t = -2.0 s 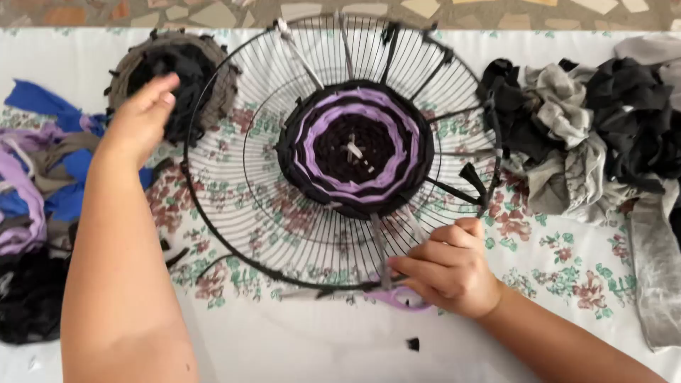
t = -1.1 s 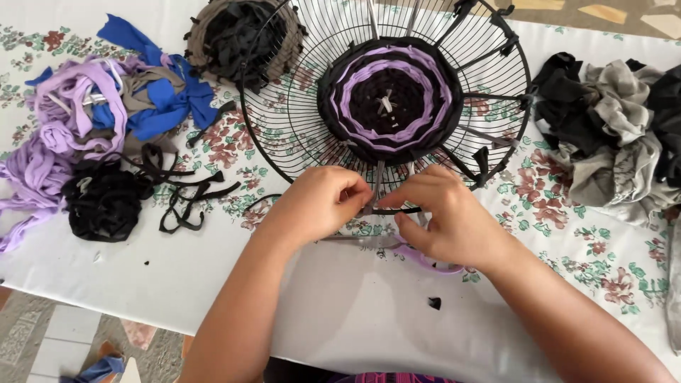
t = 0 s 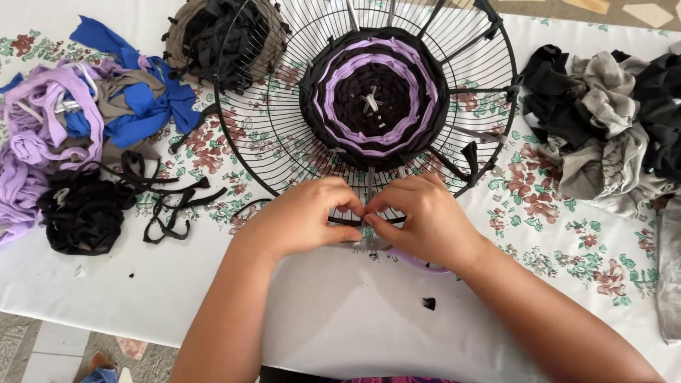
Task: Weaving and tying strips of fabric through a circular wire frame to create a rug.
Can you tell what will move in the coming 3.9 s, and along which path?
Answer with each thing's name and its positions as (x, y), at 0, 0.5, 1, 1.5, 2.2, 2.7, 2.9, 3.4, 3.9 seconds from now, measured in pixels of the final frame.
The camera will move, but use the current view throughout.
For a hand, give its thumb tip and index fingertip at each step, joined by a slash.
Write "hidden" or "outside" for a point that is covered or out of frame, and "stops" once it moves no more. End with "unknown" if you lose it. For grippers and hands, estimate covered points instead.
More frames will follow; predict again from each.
round wire frame with black and purple weaving: (370, 100) (363, 100) (361, 99) (362, 102) (368, 99) (365, 99) (371, 99) (404, 99) (436, 109)
thin gray fabric strip: (370, 197) (372, 202) (371, 207) (374, 205) (375, 204) (377, 204) (380, 205) (410, 197) (429, 208)
left hand: (358, 239)/(356, 217) (358, 244)/(355, 225) (352, 238)/(357, 226) (356, 242)/(361, 228) (351, 238)/(359, 228) (356, 241)/(359, 227) (354, 239)/(361, 222) (380, 231)/(392, 224) (394, 242)/(413, 230)
right hand: (377, 221)/(377, 214) (378, 232)/(375, 223) (384, 220)/(381, 210) (382, 234)/(377, 222) (389, 220)/(381, 212) (388, 215)/(388, 209) (395, 222)/(393, 213) (416, 227)/(409, 217) (432, 241)/(433, 229)

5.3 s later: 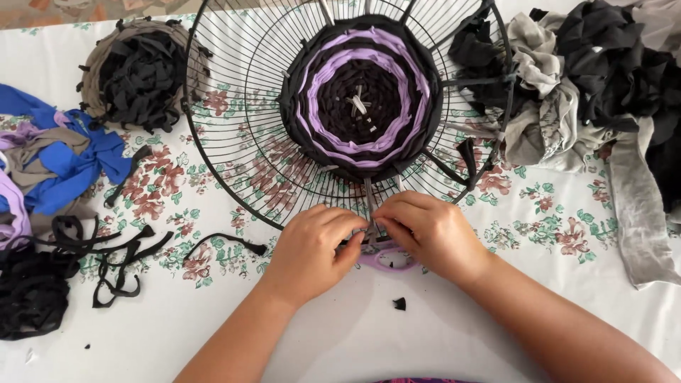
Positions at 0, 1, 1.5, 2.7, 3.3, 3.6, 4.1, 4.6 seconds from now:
left hand: (360, 237)/(361, 228) (361, 228)/(345, 244) (367, 242)/(361, 236) (372, 232)/(365, 230) (366, 237)/(358, 232) (367, 238)/(360, 232) (367, 238)/(359, 234) (370, 240)/(361, 228)
right hand: (384, 222)/(382, 213) (387, 239)/(373, 226) (384, 228)/(370, 212) (392, 240)/(392, 231) (382, 234)/(384, 225) (389, 238)/(384, 228) (392, 237)/(384, 229) (388, 230)/(389, 224)

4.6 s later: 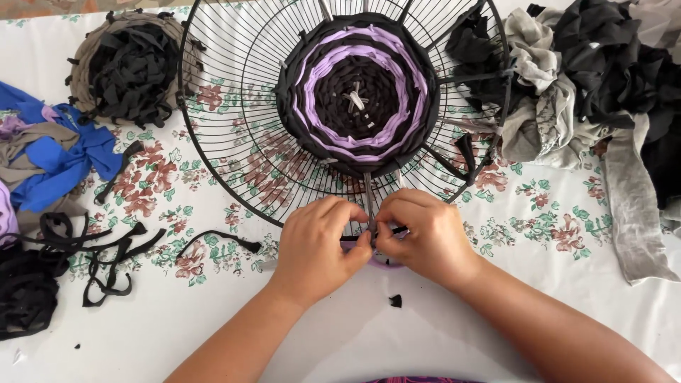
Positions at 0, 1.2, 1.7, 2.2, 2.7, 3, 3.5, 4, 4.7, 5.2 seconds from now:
round wire frame with black and purple weaving: (355, 98) (355, 97) (366, 96) (376, 91) (379, 89) (378, 90) (373, 83) stops
scissors with lilac handles: (375, 259) (375, 259) (375, 259) (375, 259) (375, 259) (370, 267) (416, 292) (409, 289) (405, 203) (393, 205)
thin gray fabric strip: (370, 209) (372, 208) (377, 208) (429, 174) (356, 218) (364, 220) (343, 165) (307, 112) (330, 125) (330, 127)
left hand: (366, 236)/(356, 224) (366, 234)/(359, 234) (371, 233)/(364, 227) (349, 225)/(348, 213) (347, 202)/(369, 182) (349, 223)/(378, 207) (327, 143)/(331, 146) (268, 96)/(276, 83) (316, 111)/(313, 102) (319, 113)/(311, 109)
right hand: (384, 226)/(385, 220) (383, 235)/(382, 227) (396, 207)/(389, 201) (438, 167)/(423, 173) (406, 255)/(388, 232) (396, 265)/(387, 245) (456, 280)/(425, 237) (459, 284)/(434, 260) (442, 238)/(414, 241) (425, 244)/(406, 249)

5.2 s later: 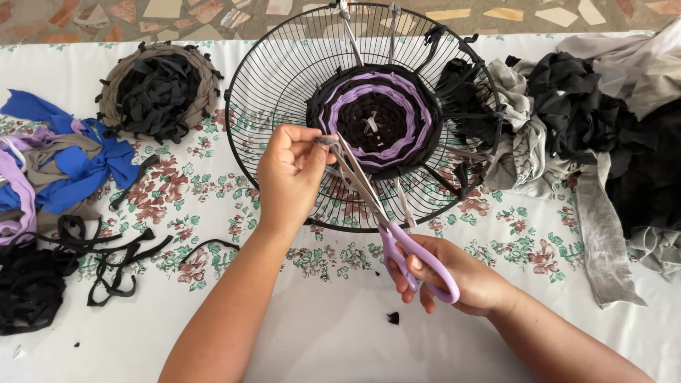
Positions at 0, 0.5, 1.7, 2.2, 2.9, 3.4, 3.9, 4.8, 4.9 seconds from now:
scissors with lilac handles: (384, 223) (394, 212) (376, 256) stops
thin gray fabric strip: (333, 155) (361, 167) (365, 189) (364, 177) (371, 190) (364, 189) (368, 191) (370, 227) (370, 222)
left hand: (324, 143)/(317, 139) (364, 175)/(350, 173) (367, 202)/(354, 188) (356, 164)/(361, 163) (365, 189)/(369, 193) (367, 188)/(365, 191) (367, 190)/(368, 195) (365, 176)/(356, 186) (368, 185)/(375, 184)
right hand: (411, 260)/(396, 266) (421, 249)/(399, 258) (403, 206)/(400, 198) (384, 187)/(383, 178) (382, 198)/(370, 164) (382, 193)/(382, 155) (377, 194)/(382, 177) (384, 229)/(370, 227) (388, 227)/(373, 226)

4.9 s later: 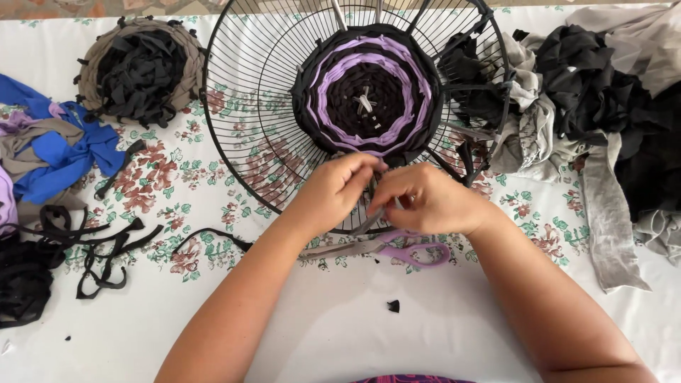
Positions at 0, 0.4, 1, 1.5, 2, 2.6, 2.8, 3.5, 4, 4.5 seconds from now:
thin gray fabric strip: (373, 210) (371, 156) (379, 152) (384, 160) (363, 156) (375, 165) (373, 172) (363, 166) (373, 150) (374, 157)
left hand: (372, 170)/(379, 169) (373, 172)/(375, 187) (375, 180)/(371, 180) (362, 165)/(359, 167) (334, 143)/(335, 164) (354, 165)/(346, 156) (362, 178)/(356, 170) (356, 173)/(352, 161) (360, 154)/(363, 137) (364, 156)/(363, 150)
right hand: (393, 214)/(376, 213) (386, 174)/(374, 167) (385, 176)/(385, 168) (417, 143)/(415, 164) (391, 153)/(398, 175) (412, 144)/(419, 166) (392, 159)/(398, 147) (381, 168)/(377, 160) (380, 159)/(385, 155) (382, 158)/(386, 153)

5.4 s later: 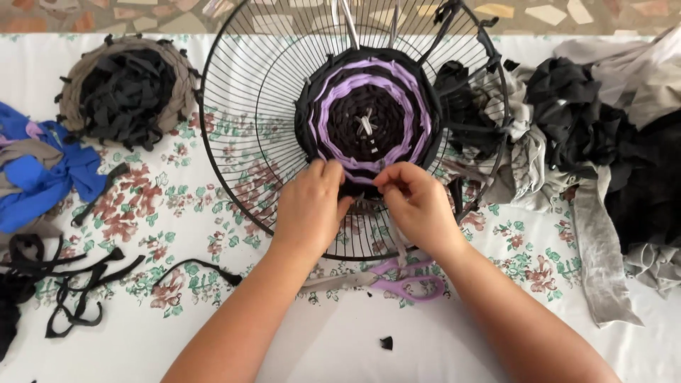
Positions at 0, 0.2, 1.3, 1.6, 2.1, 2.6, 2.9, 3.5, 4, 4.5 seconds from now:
round wire frame with black and purple weaving: (365, 121) (368, 120) (361, 117) (357, 115) (351, 116) (352, 114) (354, 114) (359, 114) (355, 116) (356, 119)
thin gray fabric strip: (362, 196) (366, 194) (365, 196) (357, 172) (357, 198) (371, 187) (374, 174) (351, 175) (346, 187) (355, 195)
left hand: (346, 204)/(335, 180) (352, 194)/(335, 167) (367, 207)/(375, 204) (358, 184)/(359, 205) (367, 204)/(358, 204) (366, 194)/(369, 194) (350, 174)/(347, 179) (329, 149)/(347, 160) (276, 132)/(286, 162) (324, 149)/(321, 180)
right hand: (387, 187)/(381, 184) (395, 187)/(387, 179) (385, 211)/(375, 209) (383, 194)/(374, 174) (375, 211)/(368, 203) (373, 197)/(374, 184) (408, 182)/(402, 190) (361, 224)/(366, 219) (379, 208)/(388, 213) (376, 217)/(385, 218)

